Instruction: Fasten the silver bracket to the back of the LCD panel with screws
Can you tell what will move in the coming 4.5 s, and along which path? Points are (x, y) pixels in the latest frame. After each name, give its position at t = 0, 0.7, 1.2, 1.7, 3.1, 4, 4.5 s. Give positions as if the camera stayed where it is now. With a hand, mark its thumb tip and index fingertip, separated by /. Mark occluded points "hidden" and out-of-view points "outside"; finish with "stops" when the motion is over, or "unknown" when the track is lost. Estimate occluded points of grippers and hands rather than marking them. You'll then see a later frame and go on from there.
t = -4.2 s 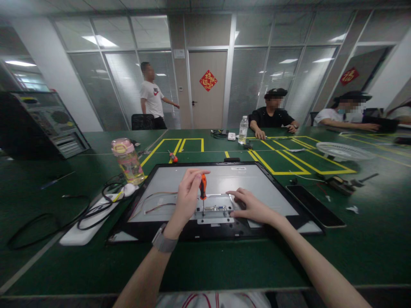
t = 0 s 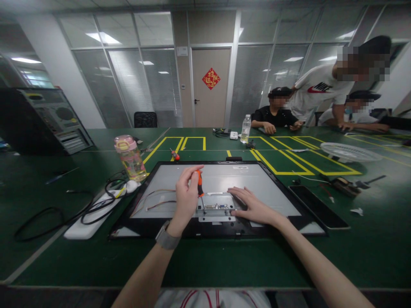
left hand: (196, 172)/(204, 168) (196, 171)/(203, 166) (198, 174)/(207, 172) (201, 174)/(204, 170) (202, 176)/(207, 169) (206, 176)/(206, 167) (206, 179)/(207, 167)

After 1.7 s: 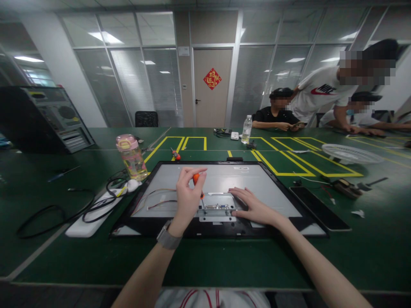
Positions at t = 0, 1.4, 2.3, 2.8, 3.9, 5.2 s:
orange and black screwdriver: (200, 188) (202, 188) (202, 187) (206, 187) (220, 194) (220, 191)
left hand: (202, 174)/(206, 170) (203, 176)/(208, 169) (207, 176)/(207, 167) (207, 179)/(208, 167) (220, 186)/(225, 184) (216, 181)/(222, 172)

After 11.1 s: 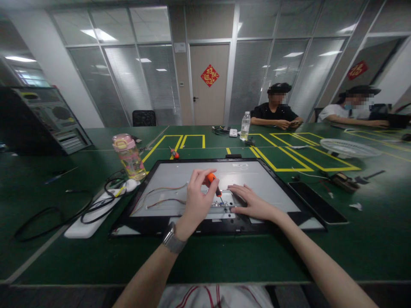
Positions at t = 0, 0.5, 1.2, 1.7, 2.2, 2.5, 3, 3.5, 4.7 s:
orange and black screwdriver: (216, 188) (217, 188) (218, 188) (218, 188) (206, 183) (202, 183) (204, 184) (204, 183) (199, 185)
left hand: (214, 180)/(216, 172) (213, 181)/(217, 171) (218, 185)/(219, 169) (219, 184)/(217, 169) (208, 176)/(205, 162) (206, 175)/(205, 163) (207, 177)/(207, 165) (205, 175)/(208, 167) (199, 173)/(205, 169)

